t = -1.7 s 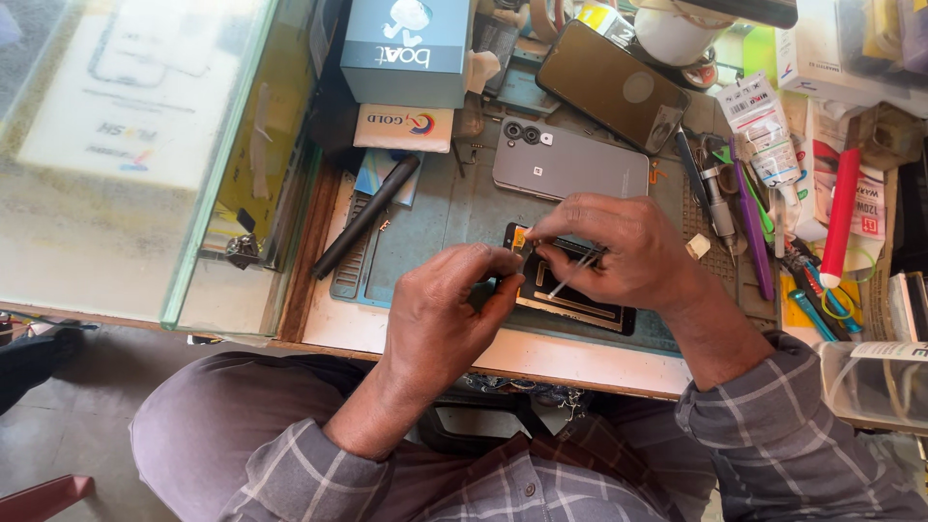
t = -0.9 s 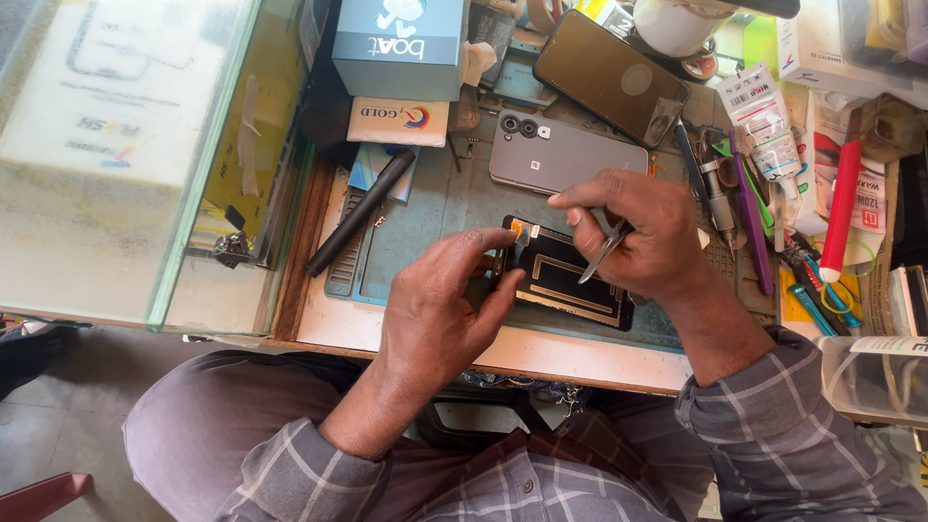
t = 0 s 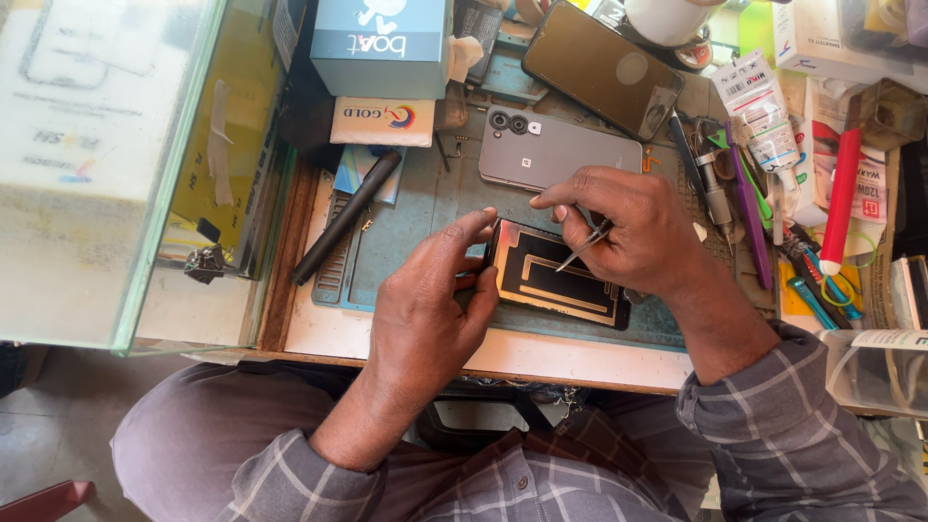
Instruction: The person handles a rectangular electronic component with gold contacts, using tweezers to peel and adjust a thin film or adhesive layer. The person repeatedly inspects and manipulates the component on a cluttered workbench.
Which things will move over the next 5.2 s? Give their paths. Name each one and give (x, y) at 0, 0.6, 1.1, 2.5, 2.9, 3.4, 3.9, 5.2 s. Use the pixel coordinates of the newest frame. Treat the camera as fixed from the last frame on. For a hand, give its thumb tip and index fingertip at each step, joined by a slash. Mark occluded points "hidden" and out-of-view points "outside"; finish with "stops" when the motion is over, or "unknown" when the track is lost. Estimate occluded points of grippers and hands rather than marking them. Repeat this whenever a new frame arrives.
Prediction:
metal tweezers: (584, 245) (615, 200) (584, 219) (580, 240) (577, 245) (599, 225) (589, 227) (594, 231)
left hand: (493, 271)/(489, 209) (480, 274)/(492, 244) (479, 279)/(490, 244) (498, 275)/(494, 254) (496, 276)/(491, 254) stops
right hand: (558, 209)/(540, 204) (551, 210)/(545, 192) (537, 226)/(534, 209) (532, 237)/(538, 227) (531, 237)/(534, 229) (542, 221)/(549, 210) (535, 229)/(541, 216) (555, 219)/(557, 208)

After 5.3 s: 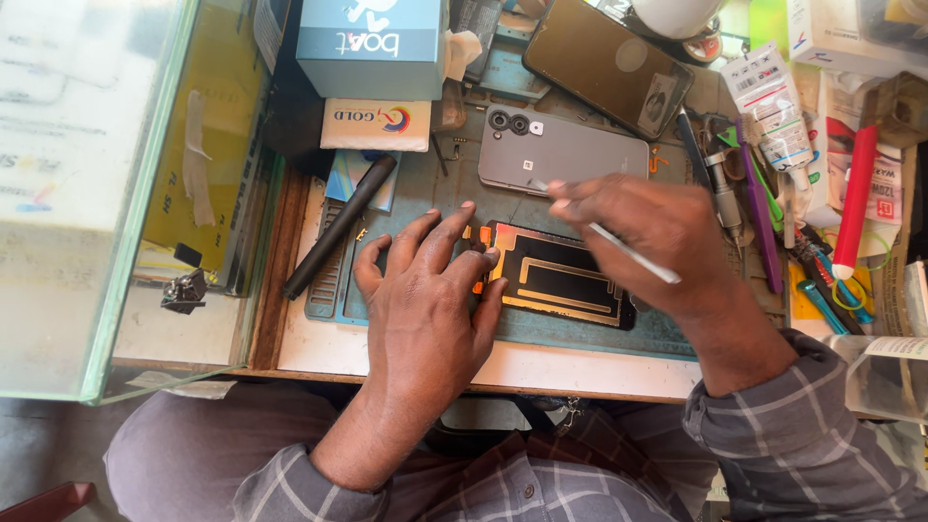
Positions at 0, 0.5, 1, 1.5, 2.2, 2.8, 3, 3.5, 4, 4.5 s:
metal tweezers: (606, 235) (719, 172) (650, 232) (614, 258) (691, 213) (675, 184) (668, 190) (662, 192) (683, 191) (632, 202)
left hand: (494, 285)/(488, 259) (493, 284)/(488, 257) (499, 285)/(491, 257) (503, 277)/(489, 244) (457, 254)/(452, 258) (432, 246)/(443, 233) (494, 294)/(484, 284) (332, 109)/outside (510, 313)/(474, 210) (504, 302)/(479, 213)
right hand: (562, 217)/(565, 212) (681, 127)/(685, 136) (587, 224)/(599, 217) (554, 273)/(561, 257) (653, 206)/(650, 196) (628, 174)/(636, 171) (617, 184)/(628, 172) (612, 186)/(620, 173) (637, 184)/(629, 166) (583, 215)/(570, 186)

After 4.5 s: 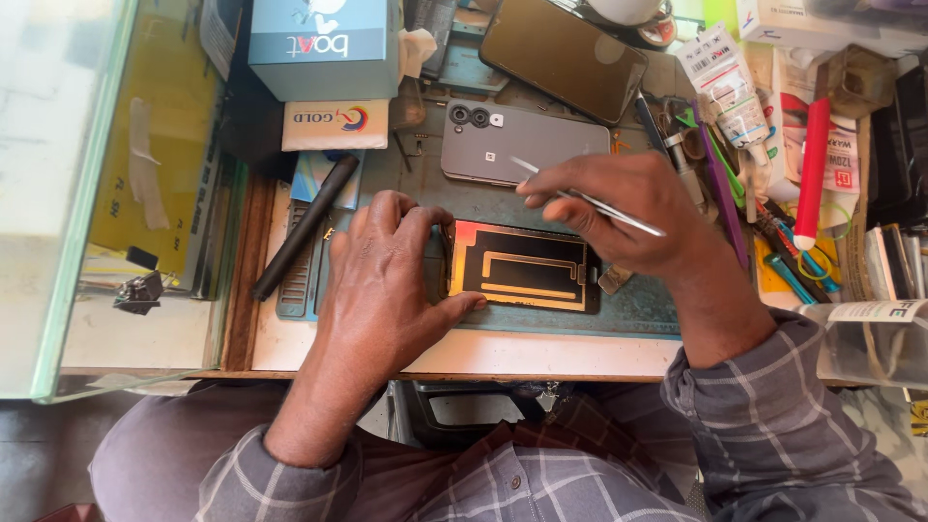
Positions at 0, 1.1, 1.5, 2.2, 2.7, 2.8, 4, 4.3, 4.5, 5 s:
black phone display panel with gold backing: (522, 267) (520, 258) (516, 251) (506, 247) (491, 243) (486, 244) (472, 269) stops
metal tweezers: (589, 199) (584, 211) (598, 211) (673, 123) (646, 135) (639, 156) (609, 232) (606, 232) (605, 232) (600, 238)
left hand: (475, 306)/(443, 220) (477, 309)/(437, 215) (441, 248)/(425, 213) (437, 245)/(414, 221) (423, 247)/(405, 208) (420, 248)/(400, 206) (446, 280)/(399, 207) (452, 280)/(389, 190) (451, 282)/(390, 195) (451, 282)/(401, 195)
right hand: (542, 215)/(529, 187) (553, 248)/(552, 204) (554, 245)/(561, 210) (634, 158)/(624, 158) (604, 180)/(602, 169) (600, 190)/(598, 174) (607, 252)/(592, 229) (601, 250)/(593, 231) (599, 249)/(596, 235) (588, 256)/(589, 243)

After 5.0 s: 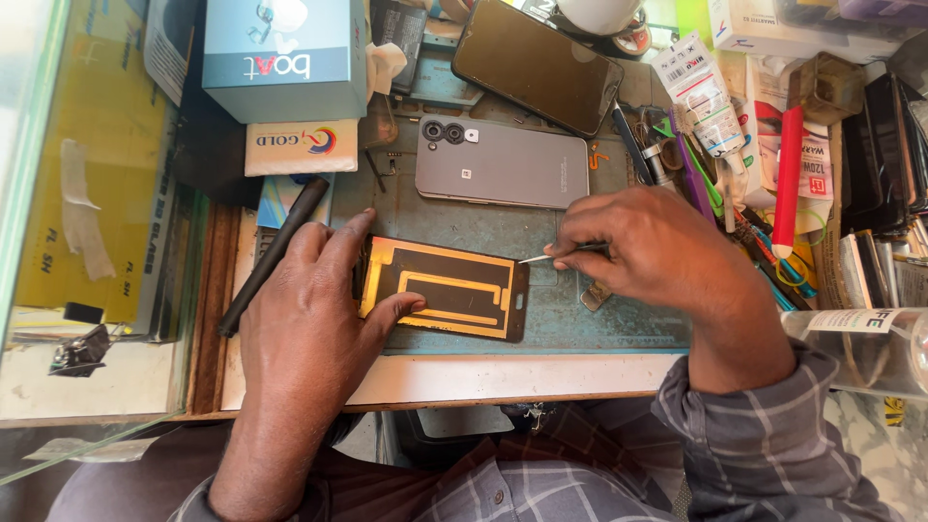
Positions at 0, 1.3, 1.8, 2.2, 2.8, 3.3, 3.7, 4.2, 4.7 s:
metal tweezers: (571, 251) (570, 253) (564, 256) (570, 243) (542, 254) (523, 272) (532, 259) (565, 230) (562, 241)
left hand: (419, 305)/(362, 217) (414, 310)/(349, 186) (417, 311)/(391, 226) (421, 306)/(394, 229) (430, 286)/(394, 232) (444, 320)/(427, 317) (375, 503)/(314, 486) (436, 321)/(361, 210) (452, 318)/(445, 251)
right hand: (560, 270)/(561, 256) (556, 269)/(563, 253) (552, 269)/(559, 256) (553, 256)/(561, 240) (528, 278)/(531, 249) (506, 292)/(510, 261) (513, 278)/(516, 251) (546, 251)/(536, 215) (543, 258)/(534, 231)

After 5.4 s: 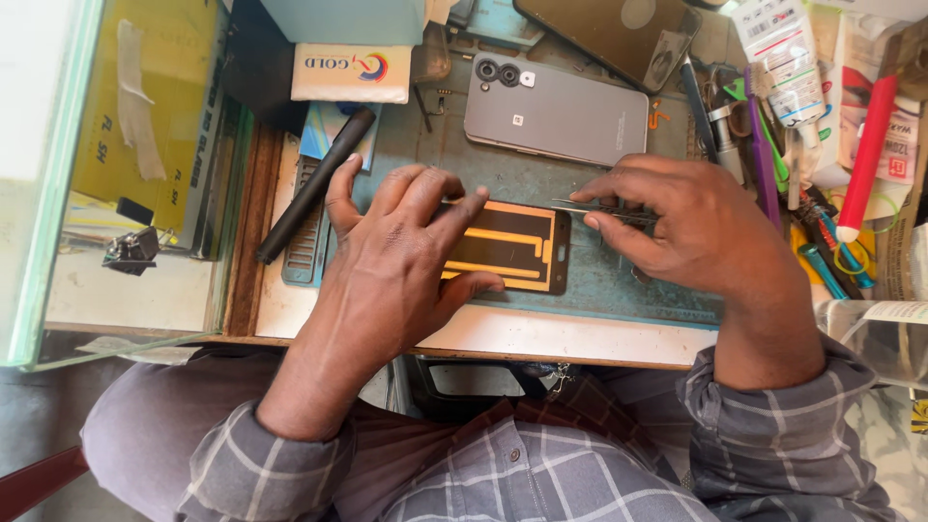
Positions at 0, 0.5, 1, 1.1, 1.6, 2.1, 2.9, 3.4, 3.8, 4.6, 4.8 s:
black phone display panel with gold backing: (490, 245) (488, 255) (508, 261) (513, 261) (484, 252) (477, 242) stops
metal tweezers: (608, 210) (611, 201) (626, 171) (653, 173) (710, 181) (669, 261) (632, 269) (641, 249) (640, 250) (647, 243) (646, 242)
left hand: (495, 283)/(479, 194) (506, 275)/(484, 212) (512, 225)/(489, 212) (524, 253)/(491, 224) (545, 278)/(494, 204) (550, 279)/(516, 210) (560, 357)/(547, 246) (542, 334)/(546, 246) stops
right hand: (591, 225)/(583, 196) (595, 216)/(587, 187) (611, 190)/(598, 142) (633, 175)/(611, 152) (667, 183)/(665, 142) (618, 255)/(625, 231) (591, 252)/(596, 241) (592, 246)/(593, 230) (591, 244)/(594, 230) (597, 232)/(602, 220) (599, 230)/(605, 222)

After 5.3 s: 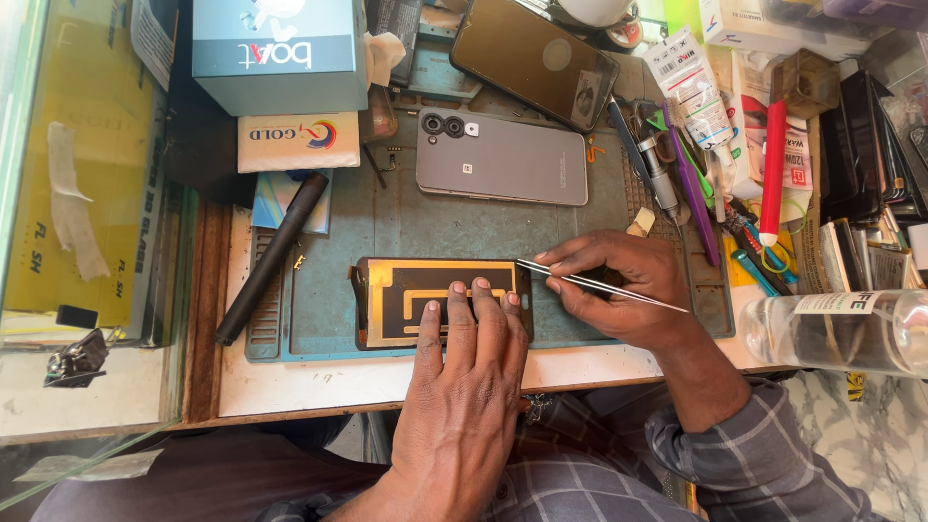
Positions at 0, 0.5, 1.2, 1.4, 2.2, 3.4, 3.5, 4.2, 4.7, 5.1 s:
metal tweezers: (602, 286) (600, 288) (595, 296) (603, 299) (604, 352) (586, 349) (587, 349) (587, 343) (583, 330) (569, 306)
left hand: (516, 392)/(507, 291) (525, 398)/(507, 289) (548, 414)/(503, 285) (529, 321)/(500, 291) (505, 263)/(498, 252) (473, 216)/(470, 219) (463, 207)/(458, 212) (461, 380)/(406, 369) (453, 355)/(378, 267) (412, 322)/(337, 296)
right hand: (554, 286)/(558, 272) (554, 284)/(557, 274) (552, 286)/(554, 278) (559, 293)/(562, 281) (546, 358)/(542, 332) (540, 342)/(530, 335) (540, 343)/(532, 334) (539, 346)/(528, 331) (530, 334)/(523, 305) (514, 344)/(520, 280)

